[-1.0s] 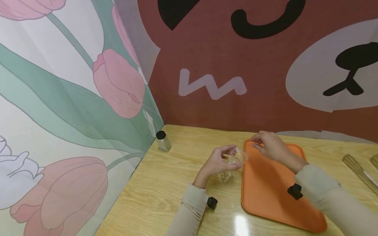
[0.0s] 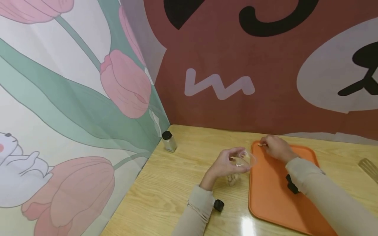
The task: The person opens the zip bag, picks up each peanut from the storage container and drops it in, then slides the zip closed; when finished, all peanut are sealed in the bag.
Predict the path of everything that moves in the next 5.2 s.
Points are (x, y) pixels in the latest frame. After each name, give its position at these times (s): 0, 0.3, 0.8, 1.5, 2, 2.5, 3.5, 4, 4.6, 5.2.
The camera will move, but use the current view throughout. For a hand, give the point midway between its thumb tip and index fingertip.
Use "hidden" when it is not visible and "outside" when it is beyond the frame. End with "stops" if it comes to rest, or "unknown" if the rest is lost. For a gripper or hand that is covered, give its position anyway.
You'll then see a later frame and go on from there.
clear zip bag: (237, 168) (238, 168) (237, 168) (237, 168) (236, 168) (238, 169) (261, 167) (261, 168) (263, 172) (259, 172)
peanut in shell: (261, 145) (261, 144) (262, 141) (248, 149) (246, 153) hidden hidden hidden hidden hidden
left hand: (249, 159) (250, 158) (249, 158) (248, 157) (248, 157) (249, 153) (247, 149) (251, 153) (256, 156) (258, 158)
right hand: (263, 147) (262, 147) (263, 144) (251, 151) (249, 157) (252, 162) (282, 153) (278, 154) (262, 159) (260, 159)

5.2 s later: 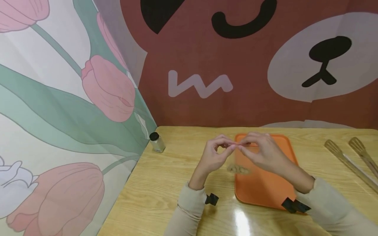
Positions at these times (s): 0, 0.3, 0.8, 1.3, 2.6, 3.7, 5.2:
clear zip bag: (240, 160) (239, 159) (239, 158) (239, 156) (239, 156) (240, 159) (218, 169)
left hand: (238, 147) (238, 146) (236, 144) (236, 143) (233, 143) (234, 144) (210, 154)
right hand: (239, 148) (239, 148) (242, 147) (246, 145) (256, 148) (244, 149) (228, 154)

